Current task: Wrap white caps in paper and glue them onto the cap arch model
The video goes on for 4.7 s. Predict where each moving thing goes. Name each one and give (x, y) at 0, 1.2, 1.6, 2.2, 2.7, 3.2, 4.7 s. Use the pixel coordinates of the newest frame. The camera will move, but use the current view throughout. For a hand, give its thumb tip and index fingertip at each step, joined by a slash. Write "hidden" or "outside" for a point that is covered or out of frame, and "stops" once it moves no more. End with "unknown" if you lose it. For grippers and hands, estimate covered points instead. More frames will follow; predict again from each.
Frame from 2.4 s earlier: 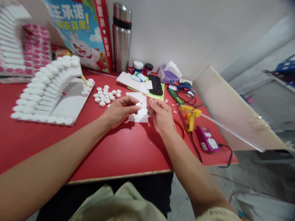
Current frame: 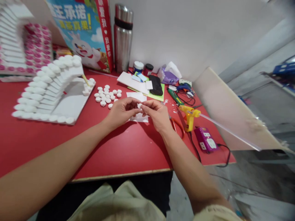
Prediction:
white paper-wrapped cap: (139, 106) (138, 105) (140, 104) (138, 104) (139, 105) (142, 106) (145, 110)
yellow and red handled scissors: (174, 124) (174, 124) (174, 124) (174, 124) (168, 120) (175, 121) (159, 128)
left hand: (143, 110)/(142, 105) (142, 108)/(141, 105) (141, 104)/(139, 102) (140, 102)/(136, 104) (138, 107)/(139, 102) (139, 107)/(141, 104) (150, 115)/(146, 112)
right hand: (140, 105)/(143, 105) (146, 101)/(145, 105) (147, 99)/(144, 101) (142, 104)/(145, 107) (172, 131)/(174, 123) (174, 130)/(174, 116) (151, 134)/(158, 122)

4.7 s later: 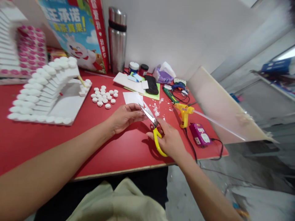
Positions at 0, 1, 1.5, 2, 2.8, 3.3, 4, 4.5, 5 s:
yellow and red handled scissors: (155, 125) (166, 123) (163, 124) (158, 124) (157, 124) (162, 123) (158, 124) (157, 124) (165, 120)
right hand: (148, 131)/(154, 120) (159, 126)/(163, 119) (155, 131)/(160, 118) (150, 133)/(157, 117) (150, 132)/(156, 118) (154, 127)/(158, 120) (150, 133)/(156, 116) (150, 132)/(156, 118) (159, 124)/(164, 117)

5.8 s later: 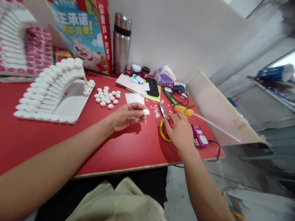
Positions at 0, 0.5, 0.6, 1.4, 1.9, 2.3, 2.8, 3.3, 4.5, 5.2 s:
white paper-wrapped cap: (146, 112) (139, 103) (137, 99) (104, 106) hidden hidden hidden hidden hidden hidden
yellow and red handled scissors: (165, 118) (164, 127) stops
white paper sheet: (136, 102) (136, 102) (136, 102) (136, 102) (137, 100) (143, 100) (133, 92) (110, 68) (116, 75) (128, 91)
white paper sheet: (136, 115) (136, 115) (136, 115) (136, 115) (136, 115) (136, 115) (136, 115) (140, 106) (150, 100) (155, 98)
left hand: (146, 114)/(145, 110) (140, 103)/(137, 102) (137, 99)/(133, 98) (106, 108)/(106, 110) (134, 96)/(131, 94) (133, 99)/(128, 84) (125, 90)/(126, 88) (99, 76)/(105, 72) (105, 79)/(113, 75) (119, 90)/(124, 86)
right hand: (165, 119)/(167, 116) (150, 107)/(146, 107) (144, 101)/(141, 101) (141, 105)/(140, 104) (137, 112)/(137, 113) (148, 101)/(148, 101) (150, 97)/(151, 102) (141, 105)/(138, 104) (152, 105)/(150, 105) (157, 104)/(153, 98)

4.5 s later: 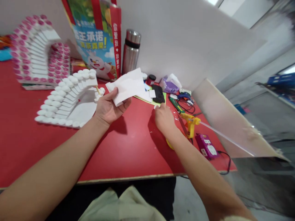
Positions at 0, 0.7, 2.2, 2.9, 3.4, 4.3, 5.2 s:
white paper sheet: (127, 86) (137, 100) (156, 120) (157, 121) (158, 125) (155, 132) (153, 132)
left hand: (115, 88)/(122, 84) (127, 98)/(132, 93) (143, 114)/(144, 113) (143, 116)/(144, 114) (143, 120)/(144, 114) (145, 117)/(146, 117) (146, 113)/(144, 114)
right hand: (158, 112)/(156, 112) (163, 112)/(159, 105) (160, 106)/(159, 104) (162, 102)/(164, 112) (163, 107)/(165, 113) (148, 114)/(150, 118) (144, 113)/(142, 112)

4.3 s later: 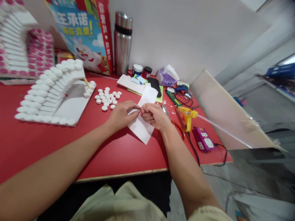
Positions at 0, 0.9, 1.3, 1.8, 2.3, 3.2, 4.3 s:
white paper sheet: (142, 126) (138, 126) (138, 126) (137, 123) (141, 121) (148, 115) (146, 120)
left hand: (139, 111)/(141, 111) (140, 107)/(138, 109) (140, 107)/(138, 108) (138, 105)/(136, 105) (140, 110)/(139, 96) (135, 104)/(136, 101) (140, 107)/(137, 109)
right hand: (142, 108)/(144, 112) (138, 107)/(136, 106) (162, 96)/(161, 100) (170, 96)/(173, 106) (136, 109)/(140, 110) (150, 107)/(148, 101) (142, 112)/(140, 108)

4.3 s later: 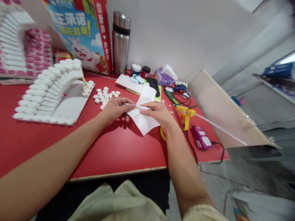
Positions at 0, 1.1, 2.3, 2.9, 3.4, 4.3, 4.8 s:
white paper sheet: (144, 119) (139, 106) (141, 117) (146, 114) (147, 117) (145, 116) (148, 121)
left hand: (138, 106)/(136, 108) (128, 94)/(124, 95) (136, 103)/(133, 105) (130, 106)/(135, 104) (135, 106)/(135, 104) (134, 104)/(135, 104) (135, 108)/(134, 107)
right hand: (140, 111)/(139, 107) (152, 137)/(156, 142) (137, 107)/(141, 111) (149, 110)/(145, 106) (154, 110)/(148, 108) (143, 111)/(138, 107) (165, 94)/(160, 96)

